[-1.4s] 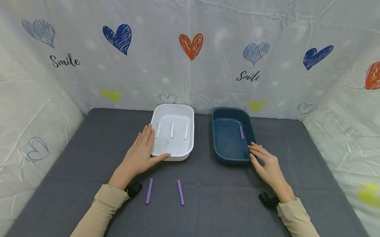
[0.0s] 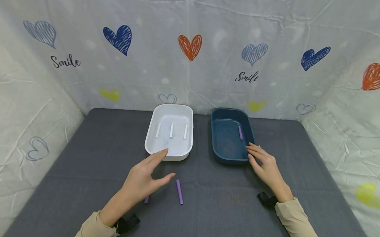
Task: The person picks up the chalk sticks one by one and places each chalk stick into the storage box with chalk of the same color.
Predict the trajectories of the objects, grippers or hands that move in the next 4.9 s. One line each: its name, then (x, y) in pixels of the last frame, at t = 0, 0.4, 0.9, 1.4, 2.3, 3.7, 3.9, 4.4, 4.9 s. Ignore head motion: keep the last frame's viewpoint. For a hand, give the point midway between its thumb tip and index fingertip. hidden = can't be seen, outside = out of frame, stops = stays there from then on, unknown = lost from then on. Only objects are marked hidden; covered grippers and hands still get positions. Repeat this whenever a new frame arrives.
purple chalk stick: (179, 192) (179, 192) (179, 192) (180, 192) (184, 188) (198, 166) (200, 162) (210, 154) (220, 146)
left hand: (162, 161) (169, 179) (171, 188) (172, 187) (176, 182) (189, 163) (191, 159) (200, 151) (211, 144)

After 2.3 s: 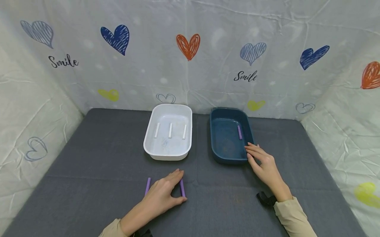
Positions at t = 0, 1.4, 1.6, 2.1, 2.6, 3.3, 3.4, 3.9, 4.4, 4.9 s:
purple chalk stick: (182, 188) (196, 166) (198, 162) (208, 153) (219, 146) (230, 132) (231, 131) (233, 125) (233, 122) (233, 127)
left hand: (174, 182) (187, 162) (189, 159) (198, 151) (210, 144) (220, 132) (222, 130) (223, 124) (222, 120) (222, 125)

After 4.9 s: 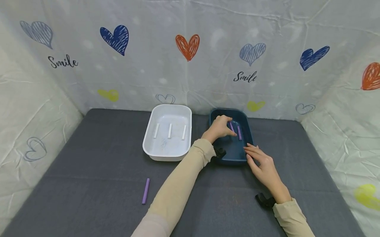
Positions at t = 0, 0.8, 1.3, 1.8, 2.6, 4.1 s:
left hand: (222, 126) (220, 133) (220, 133) (222, 130) (221, 124) (194, 152)

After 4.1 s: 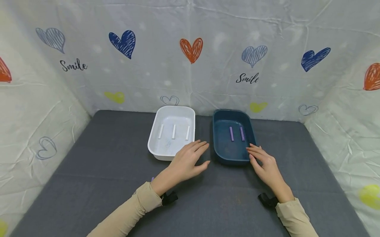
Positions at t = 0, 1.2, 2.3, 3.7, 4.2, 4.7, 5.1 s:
purple chalk stick: (153, 179) (153, 179) (153, 179) (152, 190) (157, 185) (164, 182) (170, 179)
left hand: (197, 152) (159, 181) (151, 187) (146, 187) (150, 183) (157, 178) (163, 176)

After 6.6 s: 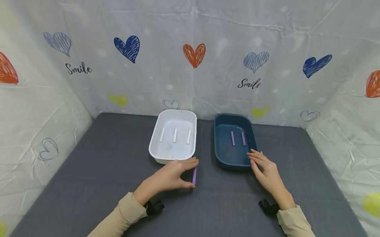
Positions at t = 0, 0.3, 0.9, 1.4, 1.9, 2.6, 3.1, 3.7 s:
purple chalk stick: (194, 176) (198, 172) (208, 161) (214, 152) (219, 145) (227, 135) (226, 132) hidden
left hand: (186, 172) (190, 170) (199, 159) (205, 150) (210, 143) (216, 135) (216, 131) (214, 133)

